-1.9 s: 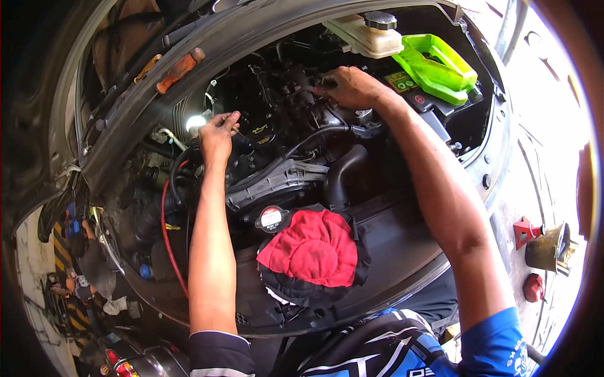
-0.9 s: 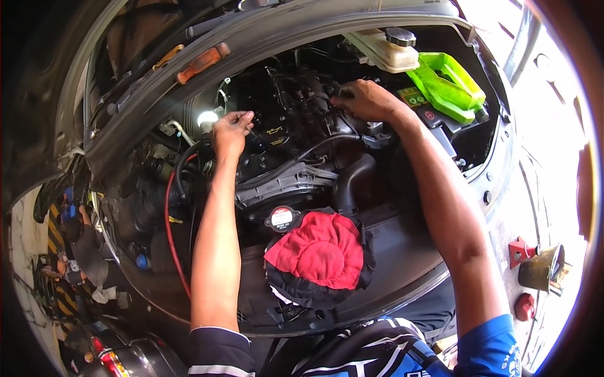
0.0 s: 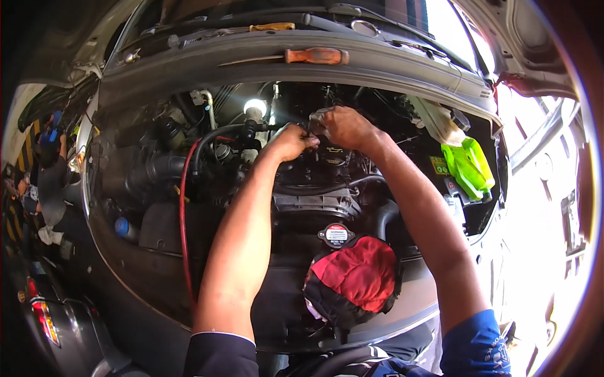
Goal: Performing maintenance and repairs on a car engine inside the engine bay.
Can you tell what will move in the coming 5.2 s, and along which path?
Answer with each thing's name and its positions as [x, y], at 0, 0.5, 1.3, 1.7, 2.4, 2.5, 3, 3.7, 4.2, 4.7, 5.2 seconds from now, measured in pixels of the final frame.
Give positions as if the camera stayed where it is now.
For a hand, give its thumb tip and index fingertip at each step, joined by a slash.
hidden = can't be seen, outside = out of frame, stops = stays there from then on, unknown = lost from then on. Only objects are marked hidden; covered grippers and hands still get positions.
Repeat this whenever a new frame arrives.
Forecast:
left hand: [317, 141]/[315, 144] [322, 139]/[318, 142] [316, 140]/[314, 138] [300, 139]/[301, 139] [299, 139]/[300, 135] [298, 140]/[297, 139] [293, 138]/[292, 136] [291, 137]/[291, 137] [293, 141]/[292, 144] [299, 140]/[298, 138] [315, 146]/[310, 145]
right hand: [327, 129]/[320, 122] [315, 123]/[318, 114] [309, 129]/[309, 126] [301, 128]/[302, 124] [301, 127]/[303, 123] [305, 126]/[304, 121] [303, 125]/[304, 122] [303, 123]/[304, 121] [298, 126]/[300, 121] [309, 126]/[308, 123] [318, 129]/[319, 122]

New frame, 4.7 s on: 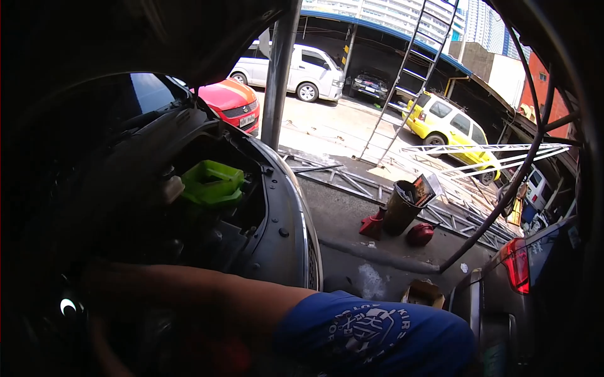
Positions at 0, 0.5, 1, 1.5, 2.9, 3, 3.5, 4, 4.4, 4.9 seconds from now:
left hand: [109, 300]/[108, 298] [115, 296]/[115, 298] [105, 305]/[104, 301] [105, 293]/[101, 287] [86, 290]/[80, 284] [85, 286]/[82, 279] [95, 283]/[93, 280] [94, 284]/[94, 280] [95, 282]/[96, 281] [96, 288]/[96, 286]
right hand: [97, 288]/[96, 286] [103, 286]/[99, 279] [95, 293]/[97, 287] [93, 293]/[95, 288] [126, 279]/[123, 272] [123, 274]/[123, 266] [123, 273]/[130, 266] [125, 275]/[130, 268] stops

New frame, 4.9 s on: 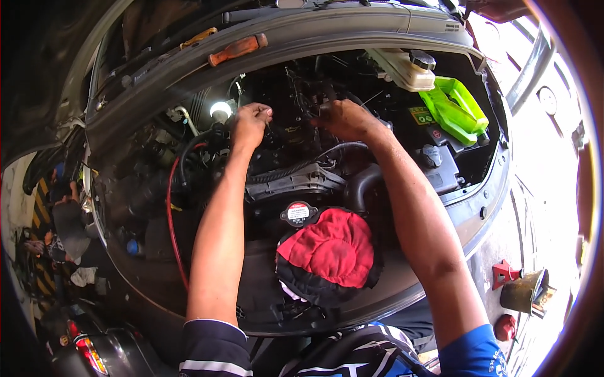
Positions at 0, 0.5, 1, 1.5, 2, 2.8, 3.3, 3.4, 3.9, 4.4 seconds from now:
thin metal hand tool: [268, 125] [268, 122] [267, 122] [270, 120] [267, 121] [271, 117] [275, 126] stops
left hand: [269, 110]/[270, 109] [270, 111]/[268, 112] [268, 111]/[266, 114] [275, 106]/[276, 114] [272, 110]/[272, 116] [278, 113]/[283, 111] [279, 117]/[282, 115] [281, 117]/[283, 116] [284, 116]/[287, 118] [280, 114]/[283, 111]
right hand: [314, 122]/[324, 119] [314, 122]/[323, 122] [315, 123]/[325, 121] [315, 125]/[327, 126] [315, 125]/[325, 126] [311, 120]/[317, 117] [278, 108]/[281, 104] [281, 106]/[281, 101] [274, 105]/[282, 100] [275, 105]/[283, 102]

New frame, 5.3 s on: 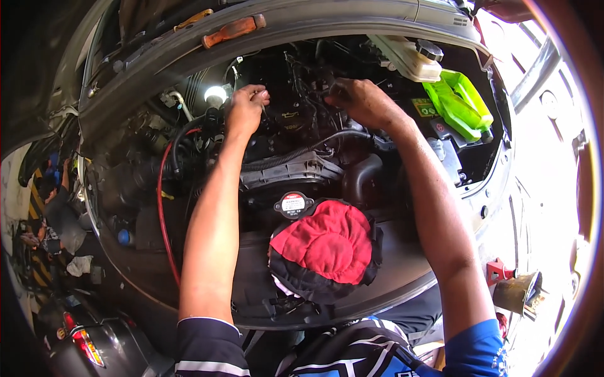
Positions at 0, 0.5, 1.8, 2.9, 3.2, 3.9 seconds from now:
left hand: [265, 92]/[264, 88] [263, 96]/[262, 93] [263, 99]/[263, 97] [272, 96]/[275, 99] [275, 98]/[280, 95] [274, 103]/[272, 109]
right hand: [330, 98]/[337, 92] [329, 101]/[338, 96] [331, 108]/[341, 103] [334, 113]/[340, 109] [334, 113]/[337, 108] [258, 94]/[271, 87]

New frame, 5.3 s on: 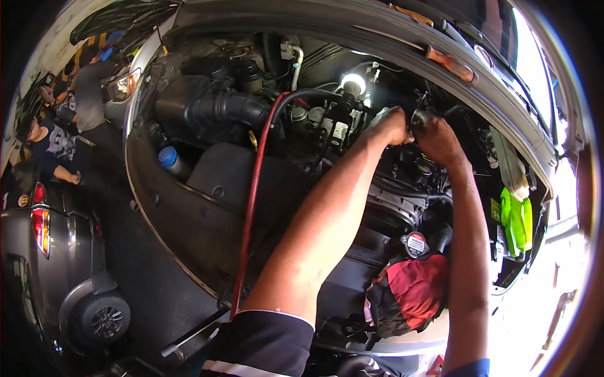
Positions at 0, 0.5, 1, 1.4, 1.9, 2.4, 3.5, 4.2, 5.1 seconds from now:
left hand: [407, 140]/[401, 133] [406, 142]/[403, 139] [384, 130]/[378, 125] [380, 129]/[380, 120] [382, 129]/[377, 120] [381, 123]/[378, 113] [385, 128]/[386, 115] stops
right hand: [417, 126]/[419, 126] [415, 128]/[418, 128] [391, 133]/[398, 128] [390, 125]/[393, 120] [390, 123]/[390, 118] [387, 120]/[389, 118] [389, 119]/[390, 117] [384, 122]/[388, 117] [380, 117]/[383, 115]

